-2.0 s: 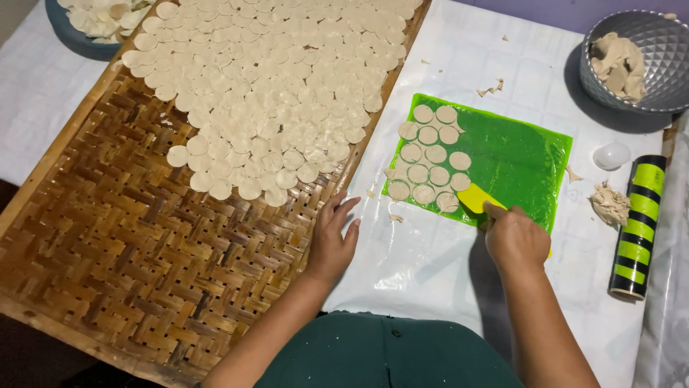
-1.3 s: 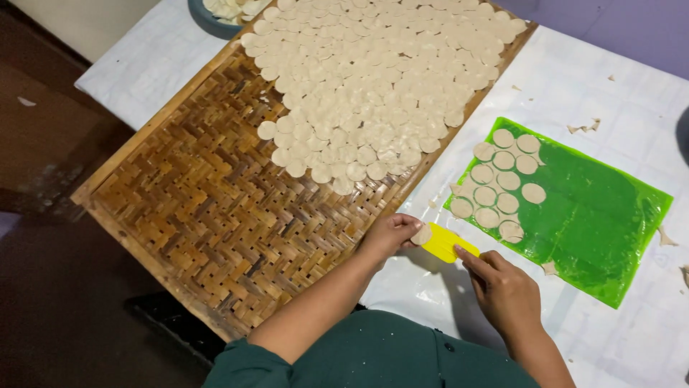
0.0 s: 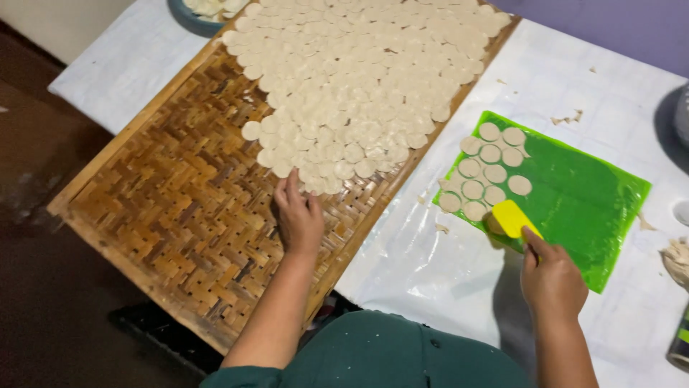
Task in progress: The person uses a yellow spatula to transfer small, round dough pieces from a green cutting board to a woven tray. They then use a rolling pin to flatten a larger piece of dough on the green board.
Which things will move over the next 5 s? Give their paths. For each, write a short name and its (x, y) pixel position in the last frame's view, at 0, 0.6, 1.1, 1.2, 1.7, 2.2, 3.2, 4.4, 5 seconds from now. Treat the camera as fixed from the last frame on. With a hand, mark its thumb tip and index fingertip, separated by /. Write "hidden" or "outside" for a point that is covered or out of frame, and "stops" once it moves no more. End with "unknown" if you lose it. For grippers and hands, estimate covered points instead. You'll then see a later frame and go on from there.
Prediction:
yellow spatula: (524, 231) (545, 217) (489, 216) (462, 227) (435, 237) (439, 240) (537, 189) (416, 229) (444, 229)
round dough piece: (520, 185) (520, 185) (453, 190) (420, 209) (349, 209) (284, 181) (293, 179) stops
round dough piece: (512, 157) (512, 157) (512, 157) (512, 157) (512, 157) (512, 157) (512, 157) (381, 213) (266, 166)
left hand: (312, 193)/(294, 169) (376, 215)/(371, 189) (389, 201)/(401, 200) (390, 197)/(409, 209) (356, 210)/(355, 206) (290, 187)/(286, 175) (357, 215)/(358, 195) (376, 207)/(379, 206) (261, 171)/(258, 163)
right hand: (526, 249)/(523, 234) (552, 224)/(541, 215) (498, 233)/(489, 212) (474, 245)/(459, 224) (441, 255)/(431, 238) (449, 261)/(439, 243) (546, 196)/(533, 188) (425, 242)/(410, 228) (451, 249)/(441, 230)

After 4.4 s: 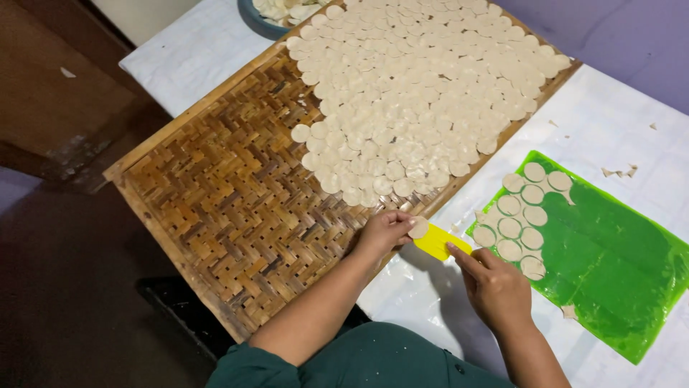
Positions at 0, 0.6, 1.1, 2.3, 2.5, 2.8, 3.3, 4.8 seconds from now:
yellow spatula: (453, 250) (471, 255) (486, 261) (651, 220) stops
round dough piece: (418, 227) (314, 162) (305, 151) (311, 140) stops
bunch of dough scraps: hidden hidden hidden (571, 195) (571, 193) (573, 196) (540, 187) (540, 208)
left hand: (412, 221)/(415, 221) (308, 166)/(307, 158) (299, 162)/(299, 145) (394, 214)/(394, 190) stops
right hand: (461, 265)/(448, 248) (484, 277)/(477, 256) (496, 284)/(489, 265) (570, 201)/(579, 198) (569, 196)/(574, 196) (569, 197)/(575, 195) (542, 190)/(545, 190) (550, 205)/(553, 204)

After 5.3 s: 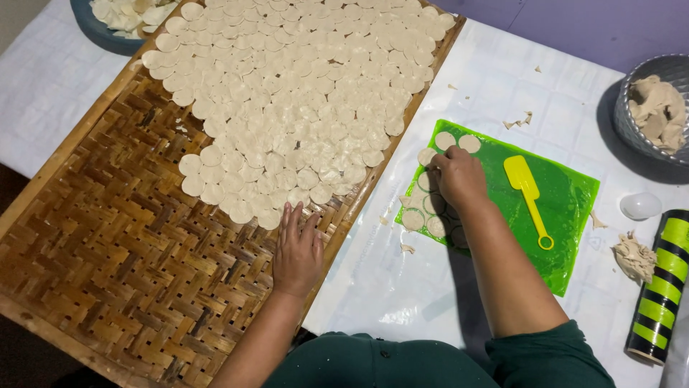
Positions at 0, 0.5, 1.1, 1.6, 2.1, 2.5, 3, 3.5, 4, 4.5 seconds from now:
bunch of dough scraps: (437, 168) (453, 210) (407, 197) (491, 185) (472, 219) (464, 218) (469, 211) (513, 249) (491, 243) (419, 240)
right hand: (436, 172)/(434, 166) (463, 218)/(463, 219) (404, 200)/(410, 195) (511, 175)/(502, 172) (468, 222)/(474, 218) (464, 216)/(471, 216) (482, 208)/(485, 207) (528, 242)/(524, 244) (490, 248)/(496, 241) (426, 247)/(426, 239)

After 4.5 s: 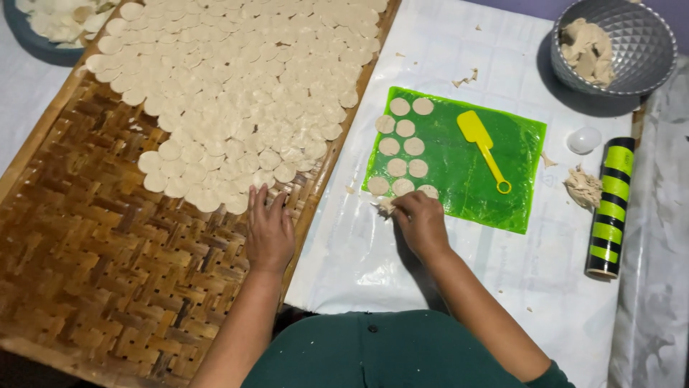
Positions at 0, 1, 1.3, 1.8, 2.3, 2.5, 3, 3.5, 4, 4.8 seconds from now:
yellow spatula: (484, 150) (484, 150) (484, 150) (460, 134) (450, 121) (447, 120) (341, 222) (353, 233) (382, 233) (386, 228)
round dough piece: (422, 106) (422, 106) (422, 106) (422, 106) (420, 103) (420, 103) (314, 212) (180, 194) (162, 147) (158, 139)
bunch of dough scraps: (388, 206) (584, 182) (580, 177) stops
left hand: (287, 211)/(282, 194) (283, 212)/(278, 195) (285, 211)/(280, 195) (283, 212)/(277, 196) (275, 211)/(274, 197) (253, 211)/(263, 193) (316, 207)/(324, 204) (185, 200)/(185, 194) (173, 149)/(167, 146) (160, 164)/(131, 139)
right hand: (396, 212)/(395, 204) (608, 181)/(605, 170) (517, 155)/(527, 157) (462, 142)/(458, 134) (452, 129)/(446, 126) (451, 137)/(442, 123) (372, 227)/(351, 214) (384, 239)/(372, 225) (408, 245)/(396, 228) (413, 243)/(402, 224)

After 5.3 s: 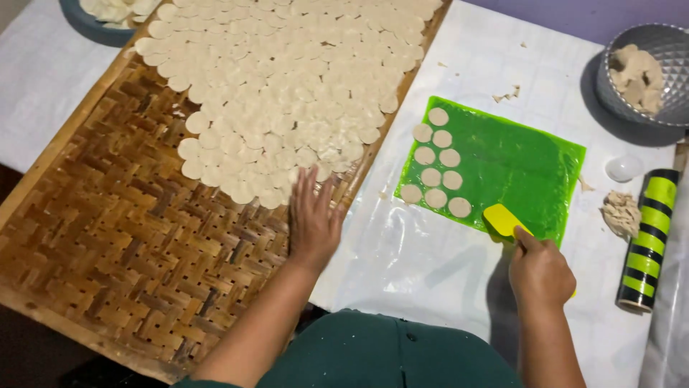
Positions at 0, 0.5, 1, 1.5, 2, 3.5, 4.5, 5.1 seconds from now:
yellow spatula: (518, 231) (495, 236) (476, 221) (420, 238) (430, 238) (479, 207) (394, 235) (410, 232)
round dough piece: (459, 207) (459, 207) (442, 199) (364, 222) (255, 210) stops
round dough piece: (452, 180) (452, 180) (452, 180) (452, 180) (452, 180) (452, 180) (325, 221) (226, 213)
left hand: (338, 204)/(331, 173) (374, 240)/(378, 216) (373, 214)/(377, 204) (364, 221)/(363, 219) (253, 218)/(251, 210) (344, 237)/(345, 211) (326, 219)/(325, 216) (225, 213)/(225, 208)
right hand: (520, 246)/(519, 233) (496, 243)/(496, 232) (485, 240)/(476, 219) (429, 258)/(417, 241) (438, 256)/(431, 241) (487, 217)/(474, 206) (403, 253)/(391, 239) (419, 250)/(410, 235)

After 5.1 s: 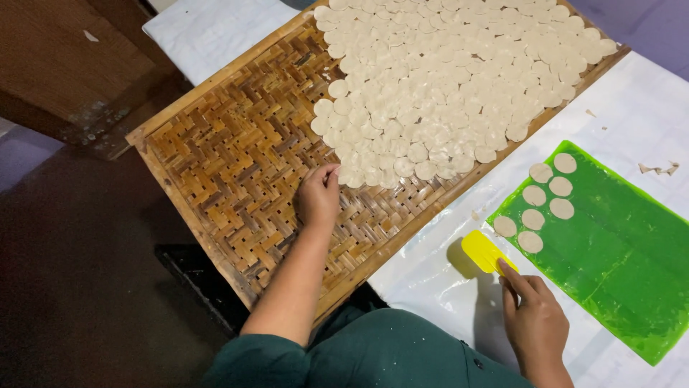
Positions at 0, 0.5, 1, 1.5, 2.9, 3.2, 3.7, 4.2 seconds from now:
yellow spatula: (500, 263) (534, 260) (597, 244) (582, 231) (591, 289) (590, 288) (599, 296) (591, 289)
round dough piece: (561, 208) (561, 208) (561, 208) hidden hidden (551, 191) (488, 190) (327, 146)
left hand: (336, 172)/(337, 168) (323, 169)/(322, 159) (345, 173)/(340, 153) (413, 198)/(415, 187) (572, 211)/(564, 191) (557, 189)/(553, 185) (489, 188)/(492, 185) (330, 147)/(329, 140)
right hand: (503, 284)/(500, 265) (534, 280)/(536, 265) (604, 255)/(589, 245) (585, 251)/(581, 233) (577, 310)/(593, 287) (576, 310)/(592, 286) (587, 313)/(597, 293) (583, 315)/(589, 300)

